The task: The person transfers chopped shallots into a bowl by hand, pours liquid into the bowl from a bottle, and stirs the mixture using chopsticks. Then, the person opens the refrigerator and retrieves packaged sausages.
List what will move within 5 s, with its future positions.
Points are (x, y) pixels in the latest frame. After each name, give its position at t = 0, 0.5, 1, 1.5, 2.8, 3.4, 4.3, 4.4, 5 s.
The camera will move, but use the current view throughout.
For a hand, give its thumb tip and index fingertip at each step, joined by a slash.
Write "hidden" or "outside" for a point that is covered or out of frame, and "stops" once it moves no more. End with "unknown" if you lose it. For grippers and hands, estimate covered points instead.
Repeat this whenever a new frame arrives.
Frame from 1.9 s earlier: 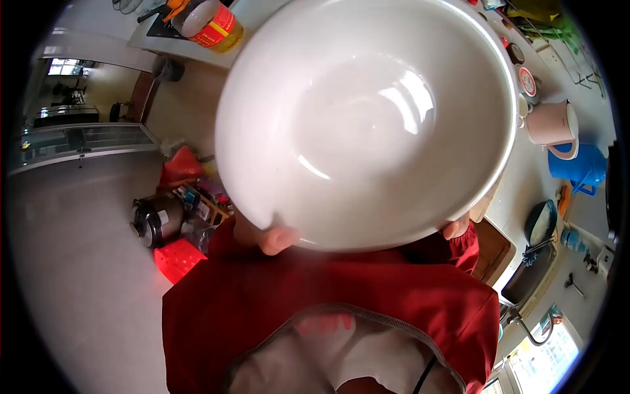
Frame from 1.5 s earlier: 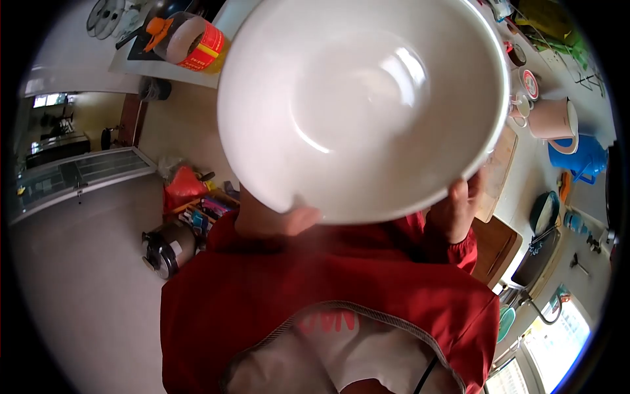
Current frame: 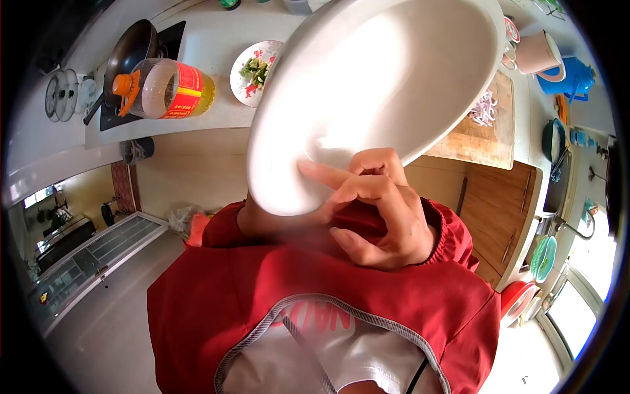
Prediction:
white bowl: (372, 94) (372, 101) (362, 106) (359, 103) (343, 90) (347, 75) stops
chopped shallots: hidden hidden (440, 118) (440, 118) (440, 118) (440, 118) (434, 105) (433, 106) (457, 110)
left hand: (339, 201)/(340, 143) (331, 209)/(324, 143) (317, 205)/(284, 136) (328, 181)/(307, 119) (323, 114)/(318, 112) (391, 117)/(398, 116) (424, 93)/(428, 89) (423, 93)/(428, 90) (445, 93)/(453, 89)
right hand: (347, 222)/(341, 197) (364, 217)/(403, 198) (466, 176)/(467, 167) (377, 193)/(387, 172) (447, 169)/(441, 168) (475, 133)/(467, 124) (453, 101)/(436, 93) (451, 100)/(434, 93) (477, 105)/(458, 93)

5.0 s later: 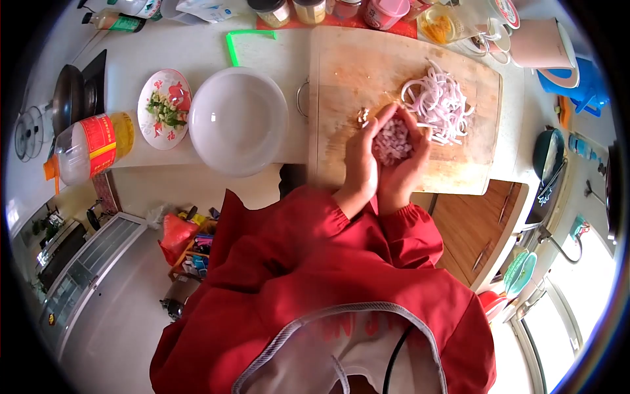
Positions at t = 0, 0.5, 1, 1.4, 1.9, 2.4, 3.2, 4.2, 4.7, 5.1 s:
chopped shallots: (392, 141) (244, 122) stops
small handful of chopped shallots: (363, 117) (363, 117) (363, 117) (363, 117) (363, 117) (363, 117) (363, 117) (363, 117) (357, 144) (357, 151)
left hand: (369, 119)/(390, 106) (192, 122)/(221, 84) (171, 122)/(204, 94) (168, 122)/(204, 93) (208, 131)/(194, 96) (212, 122)/(210, 116) (274, 160)/(272, 142) (339, 125)/(368, 119) (334, 119)/(371, 119) (312, 125)/(365, 118)
right hand: (429, 132)/(399, 112) (266, 96)/(234, 97) (255, 93)/(228, 91) (239, 104)/(221, 92) (283, 93)/(246, 85) (290, 97)/(250, 86) (409, 91)/(376, 85) (420, 177)/(405, 151) (394, 156)/(377, 127) (399, 171)/(379, 132)

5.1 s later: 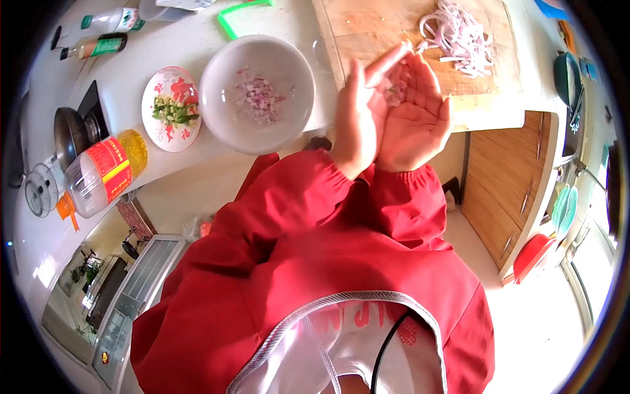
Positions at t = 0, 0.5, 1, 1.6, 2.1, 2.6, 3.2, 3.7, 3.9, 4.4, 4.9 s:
left hand: (347, 59)/(400, 47) (179, 102)/(219, 66) (186, 107)/(216, 63) (175, 114)/(216, 70) (227, 112)/(214, 81) (217, 116)/(220, 97) (206, 131)/(211, 118) (201, 136)/(206, 124) (197, 149)/(202, 139) (233, 145)/(238, 137) (225, 134)/(226, 123)
right hand: (450, 99)/(417, 61) (311, 63)/(270, 54) (299, 63)/(259, 56) (291, 65)/(263, 51) (305, 91)/(296, 78) (385, 92)/(384, 85) (376, 95)/(367, 85) (375, 95)/(371, 89) (354, 85)/(352, 78) (263, 110)/(258, 104) (267, 74)/(249, 69)

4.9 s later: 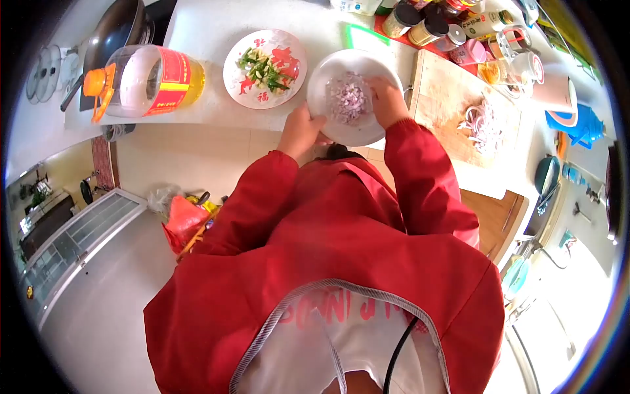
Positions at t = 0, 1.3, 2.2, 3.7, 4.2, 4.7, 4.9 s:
left hand: (322, 117)/(321, 110) (341, 109)/(340, 108) (343, 111)/(350, 108) (312, 41)/(312, 40) outside outside outside
right hand: (374, 94)/(363, 82) (371, 100)/(366, 98) (372, 107)/(365, 108) (361, 107)/(366, 97) (361, 117)/(357, 112) (364, 106)/(368, 96) (369, 103)/(374, 89)

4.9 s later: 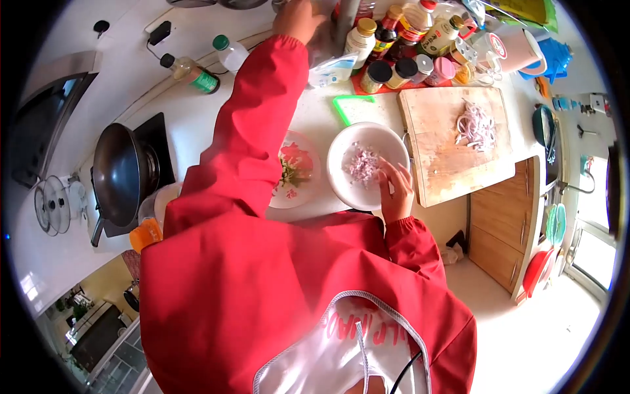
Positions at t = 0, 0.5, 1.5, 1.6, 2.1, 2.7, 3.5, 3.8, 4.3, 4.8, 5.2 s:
small oil bottle with yellow flip cap: (306, 25) (298, 1) (396, 202) (397, 213) (391, 210) (409, 193) (400, 192) (400, 191) (401, 191) (406, 190) (407, 191)
left hand: (320, 13)/(310, 2) outside (407, 212)/(399, 187) (408, 214)/(399, 194) (396, 169)/(411, 182) (318, 170)/(328, 170) (307, 169)/(314, 166) (309, 169)/(316, 166) (304, 168)/(313, 167) stops
right hand: (383, 175)/(383, 163) (400, 162)/(406, 145) (377, 214)/(408, 192) (377, 218)/(408, 198) (373, 227)/(397, 193) (389, 201)/(412, 182) (388, 201)/(404, 180) (388, 202)/(404, 180) (389, 201)/(403, 179) (392, 200)/(407, 178) (393, 201)/(409, 180)

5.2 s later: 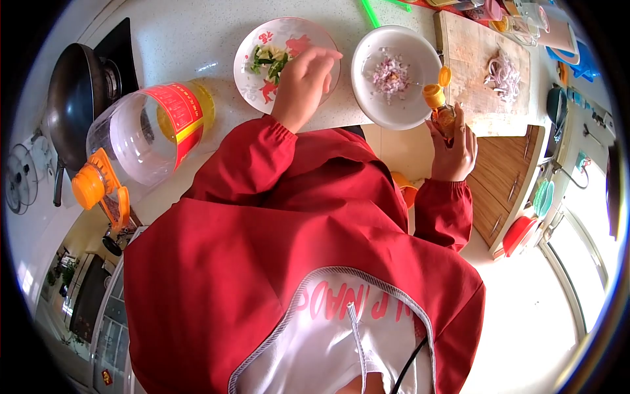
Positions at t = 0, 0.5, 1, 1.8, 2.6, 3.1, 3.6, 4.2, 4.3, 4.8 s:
small oil bottle with yellow flip cap: (444, 117) (447, 121) (448, 115) (465, 121) (453, 115) (449, 113) (452, 121) (455, 126) (458, 132) (459, 161)
left hand: (330, 61)/(339, 62) (332, 61)/(341, 62) (331, 61)/(340, 62) (330, 57)/(344, 55) (421, 86)/(440, 78) (375, 78)/(408, 61) (333, 79)/(372, 65) (312, 88)/(343, 56) (329, 92)/(355, 51) (476, 123)/(486, 21)
right hand: (431, 125)/(457, 105) (435, 129)/(460, 110) (435, 122)/(462, 101) (450, 124)/(477, 99) (433, 124)/(461, 99) (432, 116)/(456, 98) (439, 122)/(461, 104) (443, 129)/(463, 108) (452, 134)/(464, 110) (495, 174)/(440, 106)

